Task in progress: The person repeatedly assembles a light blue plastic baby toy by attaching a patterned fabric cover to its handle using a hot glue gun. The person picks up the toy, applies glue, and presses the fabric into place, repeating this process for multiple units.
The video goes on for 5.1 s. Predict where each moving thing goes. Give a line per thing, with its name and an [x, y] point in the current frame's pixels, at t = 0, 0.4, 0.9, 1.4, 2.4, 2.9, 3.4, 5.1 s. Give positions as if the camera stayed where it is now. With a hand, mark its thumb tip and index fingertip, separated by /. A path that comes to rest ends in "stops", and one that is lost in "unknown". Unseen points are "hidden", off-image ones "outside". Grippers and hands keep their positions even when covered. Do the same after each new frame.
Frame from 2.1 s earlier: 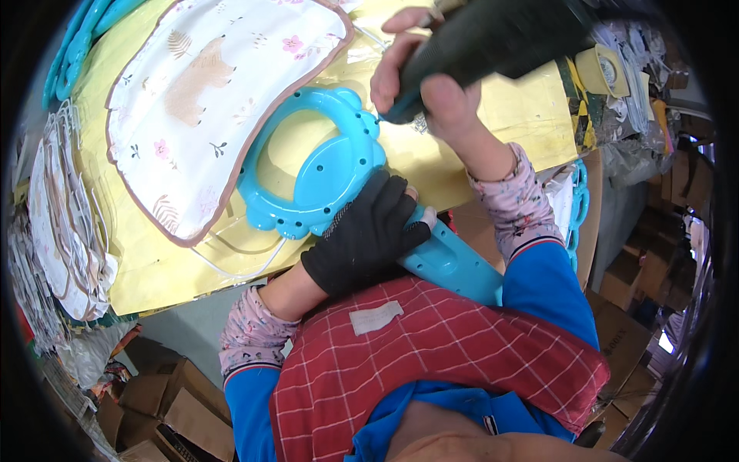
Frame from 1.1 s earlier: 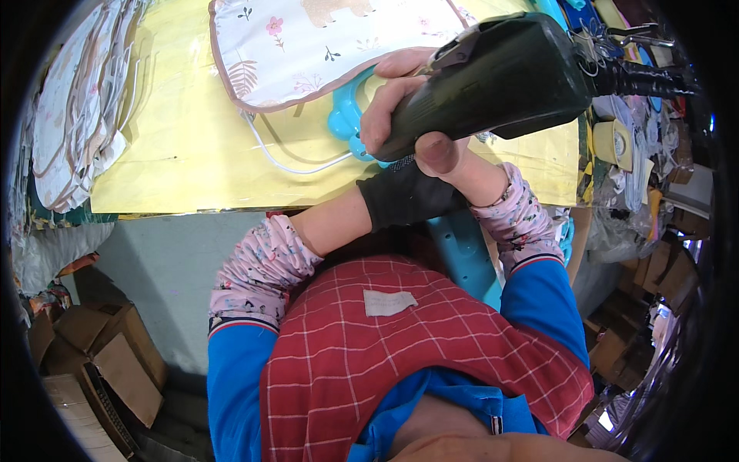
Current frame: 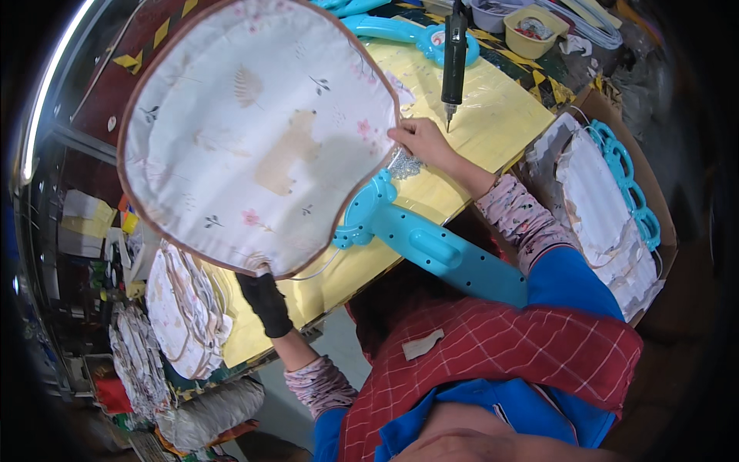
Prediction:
light blue plastic ring handle: [387, 222] [426, 176] hidden hidden hidden hidden hidden hidden
patterned fabric canopy with wire frame: [256, 139] [348, 52] [601, 223] [599, 211] [570, 182] stops
light blue plastic ring handle: hidden hidden hidden [221, 115] [360, 147] [464, 199] [440, 205] [380, 275]
patterned fabric canopy with wire frame: hidden hidden hidden [178, 318] [178, 318] [168, 311] [282, 248] [302, 185]
left hand: [261, 268]/[242, 252] [275, 191]/[252, 173] [393, 172]/[409, 148] [262, 132]/[247, 116] [248, 285]/[239, 273] [194, 307]/[182, 303] [393, 291]/[384, 270] [341, 219]/[337, 233]
right hand: [390, 131]/[394, 140] [492, 265]/[491, 257] [582, 246]/[584, 251] [575, 228]/[569, 232] [363, 135]/[356, 151] [458, 184]/[448, 192] [425, 201]/[429, 208] [376, 227]/[387, 210]

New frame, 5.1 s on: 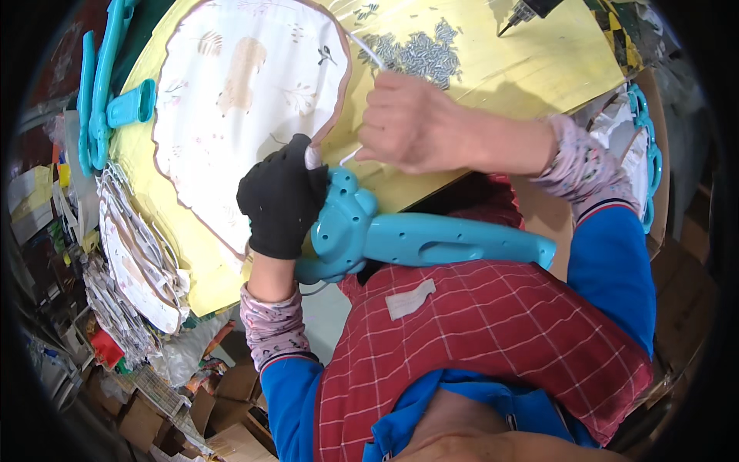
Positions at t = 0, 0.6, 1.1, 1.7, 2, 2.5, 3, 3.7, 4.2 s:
black electric screwdriver: [533, 8] [533, 8] [533, 8] [533, 8] [533, 8] outside [574, 31] outside [389, 128]
light blue plastic ring handle: [375, 237] [405, 177] [405, 177] [405, 177] [405, 177] [416, 179] [436, 179] [442, 161] [437, 169]
patterned fabric canopy with wire frame: [245, 104] [257, 94] stops
left hand: [316, 148]/[309, 161] [355, 36]/[351, 30] [345, 22]/outside [337, 248]/[319, 253] [348, 232]/[344, 221] [441, 186]/[462, 167] [457, 191]/[481, 180] [458, 182]/[480, 164] [466, 149]/[464, 122]
right hand: [372, 158]/[394, 138] [416, 15]/[422, 8] [429, 17]/[435, 11] [415, 94]/[406, 86] [480, 24]/[459, 4] outside [592, 50]/outside [415, 13]/outside [349, 245]/[287, 155]

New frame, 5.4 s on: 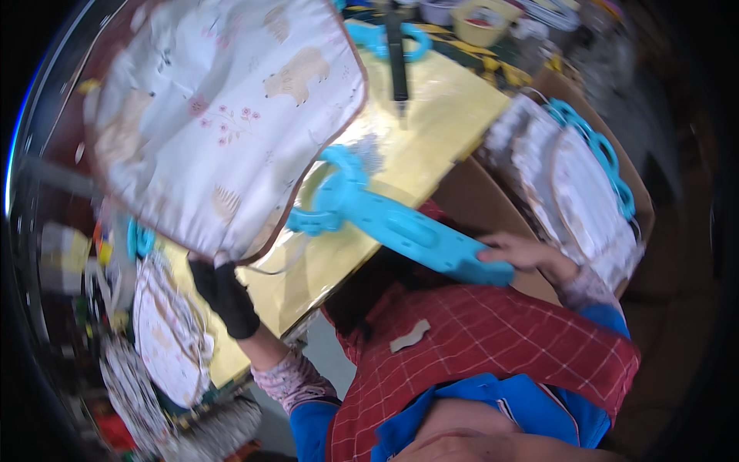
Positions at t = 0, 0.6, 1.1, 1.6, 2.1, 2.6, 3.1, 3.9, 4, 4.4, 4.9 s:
light blue plastic ring handle: [364, 208] [602, 118] hidden hidden hidden hidden hidden hidden hidden hidden hidden
patterned fabric canopy with wire frame: [225, 121] [581, 194] [539, 152] stops
light blue plastic ring handle: [141, 237] [141, 237] [161, 218] [181, 200] [278, 206] [341, 201] [353, 201] [321, 250] [314, 246] [318, 255] [334, 267]
patterned fabric canopy with wire frame: [167, 346] [167, 346] [167, 346] [167, 346] [165, 361] [219, 286] [245, 262] [257, 211] [253, 215] [265, 213] [263, 210]
left hand: [217, 254]/[208, 240] [262, 230]/[246, 208] [184, 196]/[189, 206] [267, 231]/[290, 216] [204, 341]/[193, 342] [306, 294]/[294, 273] [344, 277]/[336, 257] [299, 220]/[291, 211] [296, 222]/[289, 230] [291, 218]/[289, 238] [295, 216]/[294, 234]
right hand: [478, 256]/[467, 252] [559, 226]/[557, 230] [595, 218]/[589, 225] [357, 168]/[349, 178] [295, 161]/[295, 188] [370, 191]/[376, 192] [368, 201]/[373, 196] [342, 208]/[340, 191] [332, 217]/[335, 198] [329, 230]/[338, 213] [340, 228]/[347, 220]

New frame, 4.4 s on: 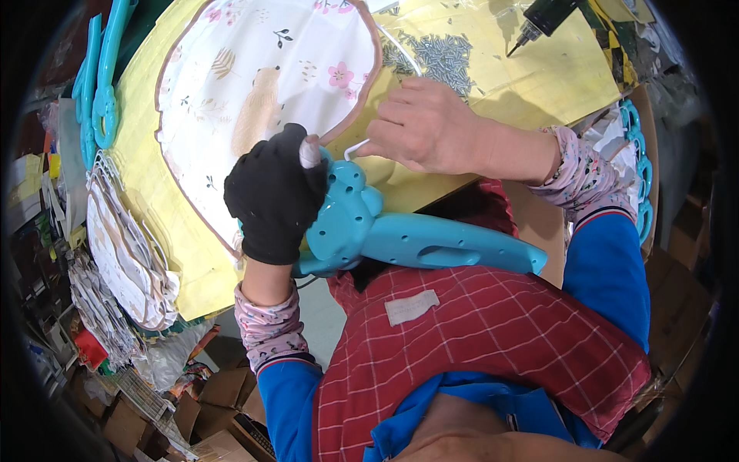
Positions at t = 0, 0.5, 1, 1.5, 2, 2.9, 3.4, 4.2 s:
black electric screwdriver: [548, 14] [548, 14] [548, 14] [548, 14] [548, 14] outside outside [460, 6]
light blue plastic ring handle: [375, 238] [379, 237] [389, 172] [389, 172] [389, 172] [389, 172] [409, 180] [409, 185]
patterned fabric canopy with wire frame: [260, 92] [255, 84] [225, 95] stops
left hand: [317, 131]/[301, 155] [318, 121]/[306, 142] [373, 45]/[365, 41] [353, 44]/[360, 23] [298, 233]/[277, 234] [377, 218]/[360, 178] [438, 192]/[462, 176] [441, 191]/[456, 172]
right hand: [368, 155]/[392, 137] [379, 148]/[394, 143] [413, 33]/[412, 26] [421, 43]/[423, 38] [393, 86]/[385, 77] outside [605, 43]/outside [497, 58]/outside

